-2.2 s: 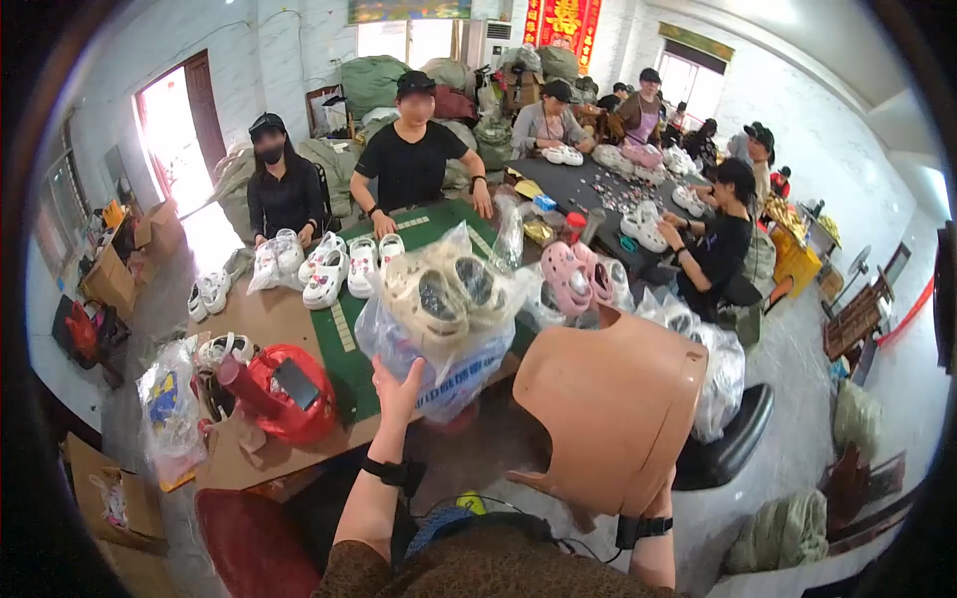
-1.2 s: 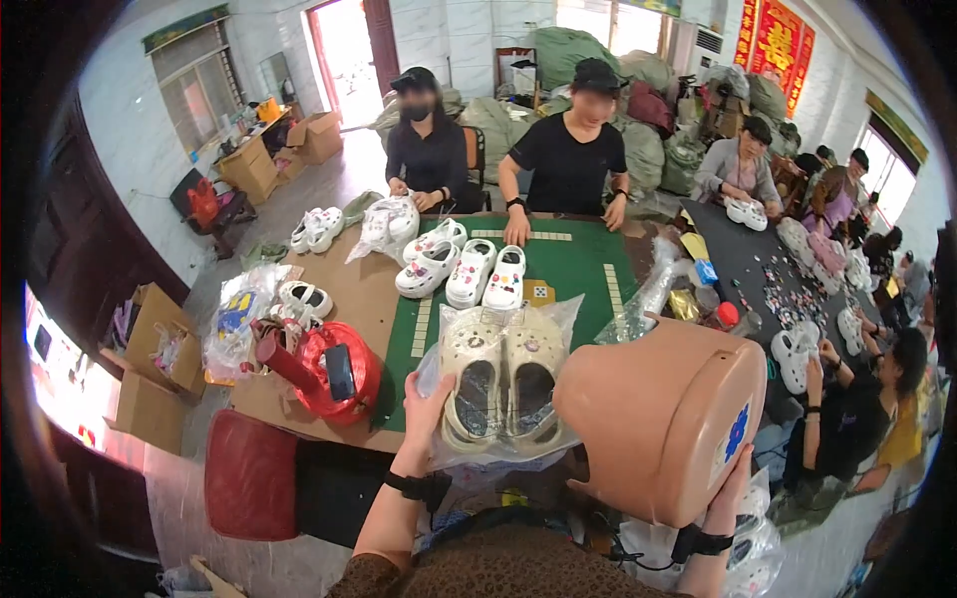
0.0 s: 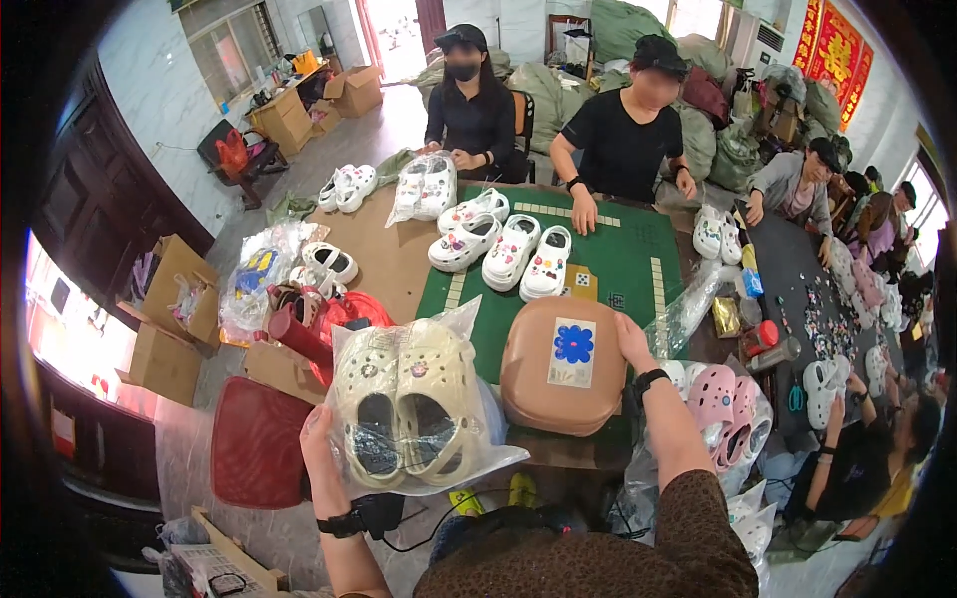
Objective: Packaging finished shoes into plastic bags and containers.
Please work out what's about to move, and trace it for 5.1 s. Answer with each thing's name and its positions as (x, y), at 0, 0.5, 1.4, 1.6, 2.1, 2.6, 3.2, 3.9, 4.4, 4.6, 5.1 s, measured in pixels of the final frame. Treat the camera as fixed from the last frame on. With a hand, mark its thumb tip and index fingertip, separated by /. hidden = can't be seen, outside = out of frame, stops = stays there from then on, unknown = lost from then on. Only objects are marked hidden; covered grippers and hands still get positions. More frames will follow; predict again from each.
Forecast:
tan plastic stool with blue flower sticker: (565, 363) (543, 424) stops
bagged pair of cream clogs: (407, 401) (422, 387) (590, 345) (585, 351) (605, 351) stops
blue plastic bucket: (490, 411) (470, 414) (432, 419) (426, 423) (439, 412) (425, 401) (429, 410) (422, 369) (439, 328) (451, 322) (443, 294)
large translucent printed plastic bag: (493, 416) (470, 416) (428, 415) (421, 420) (437, 404) (430, 374) (451, 372) (439, 335) (443, 316) (457, 312) (448, 290)
left hand: (326, 409)/(330, 403) (353, 407)/(354, 400) (336, 399)/(350, 393) (343, 403)/(347, 392) (383, 393)/(380, 368) (363, 426)/(369, 435) (407, 367)/(427, 365) (442, 395)/(446, 393) (429, 388)/(437, 389) (427, 387)/(429, 381) (397, 374)/(401, 378)
right hand: (617, 315)/(616, 309) (404, 445)/(443, 423) (593, 360)/(594, 354) (578, 379)/(591, 362) (415, 480)/(416, 402) (462, 330)/(460, 325) (489, 301)/(498, 298) (487, 374)/(477, 330) (554, 407)/(559, 389) (725, 391)/(730, 385) (792, 408)/(797, 404)

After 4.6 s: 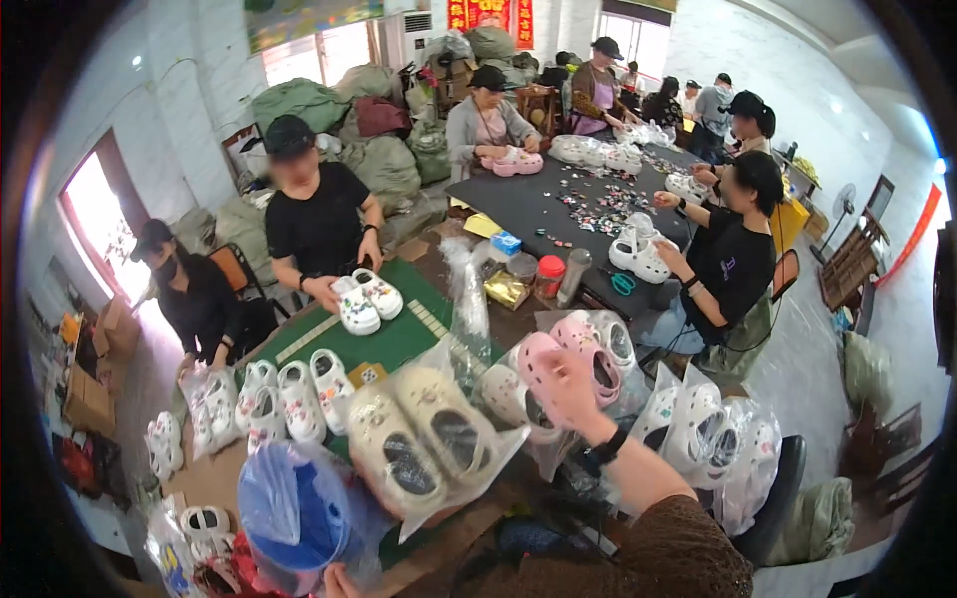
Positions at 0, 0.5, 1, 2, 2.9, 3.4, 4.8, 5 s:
blue plastic bucket: (304, 511) (281, 491) (310, 516) (283, 528) (307, 498) (297, 504) (301, 506) (312, 490)
large translucent printed plastic bag: (299, 501) (282, 485) (309, 506) (271, 518) (311, 493) (301, 501) (304, 524) (312, 509)
teal-handled scissors: (619, 281) (621, 284) (588, 289) (316, 571) (635, 303) (621, 284) hidden hidden
left hand: (339, 570)/(337, 564) (312, 580)/(319, 579) (307, 581)/(305, 577) (317, 584)/(319, 579) (335, 549)/(309, 547) (340, 566)/(317, 559) (349, 570)/(362, 564) (341, 559)/(350, 544)
right hand: (544, 368)/(543, 359) (632, 290)/(632, 283) (579, 292)/(584, 300) (306, 553)/(343, 580) (629, 316)/(642, 314) (625, 291)/(631, 281) (305, 559)/(306, 532) (327, 559)/(327, 541)

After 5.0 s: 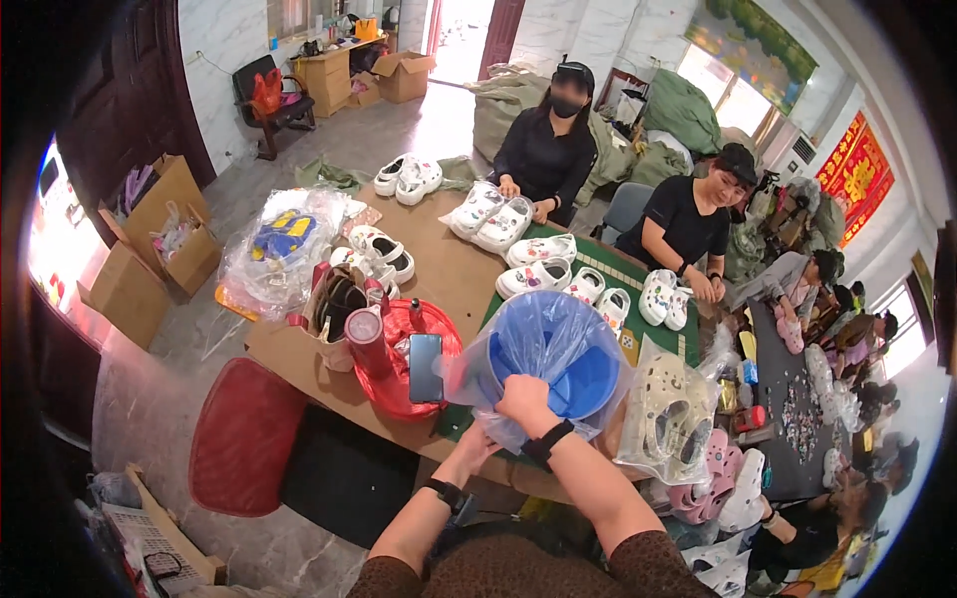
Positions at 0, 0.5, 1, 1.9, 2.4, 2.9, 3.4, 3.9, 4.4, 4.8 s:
blue plastic bucket: (553, 359) (542, 406) (573, 522) (595, 567) (563, 574) (500, 572) (231, 574) (137, 519) (175, 420) (249, 407)
large translucent printed plastic bag: (531, 366) (541, 407) (502, 519) (524, 575) (427, 536) (378, 596) outside hidden (130, 467) (187, 422)
left hand: (488, 414)/(499, 411) (455, 428)/(458, 426) (379, 482)/(380, 471) (575, 578)/(594, 526) (378, 472)/(377, 473) (313, 589)/(319, 590) outside unknown
right hand: (496, 406)/(511, 396) (572, 429)/(580, 411) (653, 541)/(645, 520) outside outside (568, 597)/(565, 579) outside (163, 516)/(161, 502) (207, 414)/(210, 416) (276, 420)/(279, 419)

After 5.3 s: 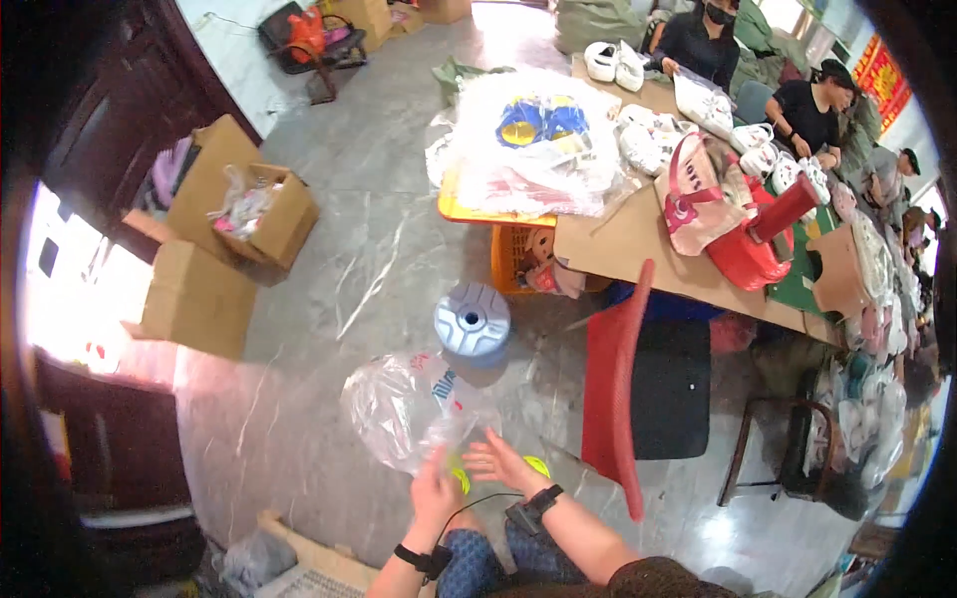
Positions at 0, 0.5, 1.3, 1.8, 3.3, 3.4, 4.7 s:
bagged pair of cream clogs: (872, 257) (872, 257) (872, 257) (872, 257) (841, 206) (834, 206) hidden
large translucent printed plastic bag: (411, 411) outside (825, 455) (771, 407) (744, 422) (744, 421) (888, 253)
left hand: (443, 474)/(435, 446) outside (811, 473)/(805, 462) (776, 379)/(768, 375) (744, 425)/(740, 421) (745, 424)/(741, 421) (868, 292)/(871, 282)
right hand: (492, 433)/(478, 443) (676, 580)/(657, 560) (844, 473)/(824, 482) (894, 345)/(891, 340) (842, 216)/(843, 218) (832, 210)/(833, 211) (909, 277)/(900, 260)

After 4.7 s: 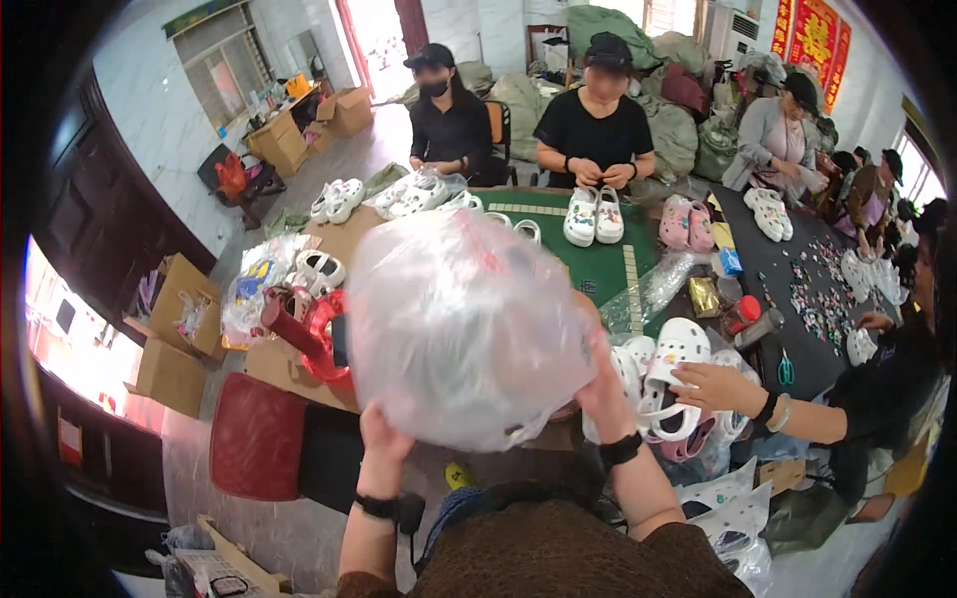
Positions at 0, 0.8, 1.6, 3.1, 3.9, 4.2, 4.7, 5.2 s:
large translucent printed plastic bag: (467, 329) (535, 313) (562, 282) (535, 347) (475, 370) (516, 405) (512, 387) (511, 363)
left hand: (393, 394)/(408, 380) (475, 348)/(477, 323) (502, 311)/(497, 285) (472, 356)/(483, 354) (401, 382)/(406, 374) (409, 348)/(415, 339) (405, 353)/(412, 345) (442, 312)/(452, 305)
right hand: (599, 351)/(580, 322) (617, 336)/(632, 312) (637, 322)/(641, 320) (587, 395)/(602, 384) (576, 409)/(578, 404) (574, 419)/(574, 412) (579, 420)/(581, 413) (579, 400)/(581, 393)

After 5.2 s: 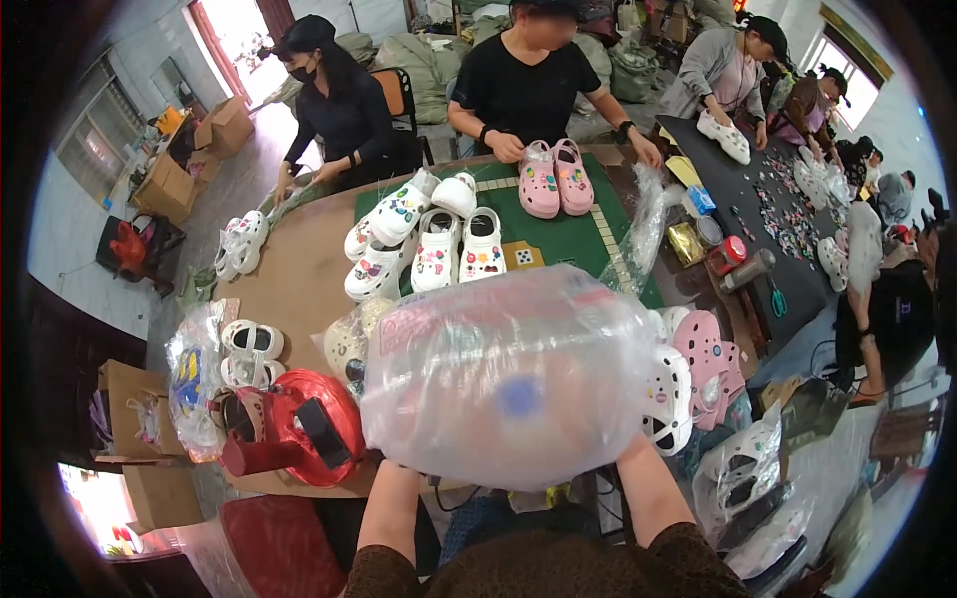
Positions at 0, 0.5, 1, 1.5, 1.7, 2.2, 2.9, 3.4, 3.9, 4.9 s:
tan plastic stool with blue flower sticker: (511, 411) (511, 411) (521, 420) (500, 389) (503, 382) (525, 417) (526, 374) (542, 391) (538, 407) (538, 407)
large translucent printed plastic bag: (505, 381) (487, 387) (501, 395) (472, 354) (475, 335) (520, 330) (525, 310) (540, 380) (530, 390) (536, 384)
left hand: (413, 361)/(422, 350) (431, 405)/(443, 398) (427, 409)/(441, 404) (422, 414)/(439, 412) (423, 425)/(440, 426) (429, 423)/(431, 434) (436, 404)/(436, 402) (406, 423)/(418, 425) (526, 429)/(507, 410) (540, 399)/(534, 342)
right hand: (580, 385)/(578, 377) (577, 411)/(575, 399) (588, 403)/(580, 396) (595, 392)/(588, 388) (600, 392)/(594, 385) (618, 387)/(607, 384) (602, 371)/(611, 363) (654, 342)/(655, 326) (568, 397)/(575, 369) (554, 387)/(565, 369)

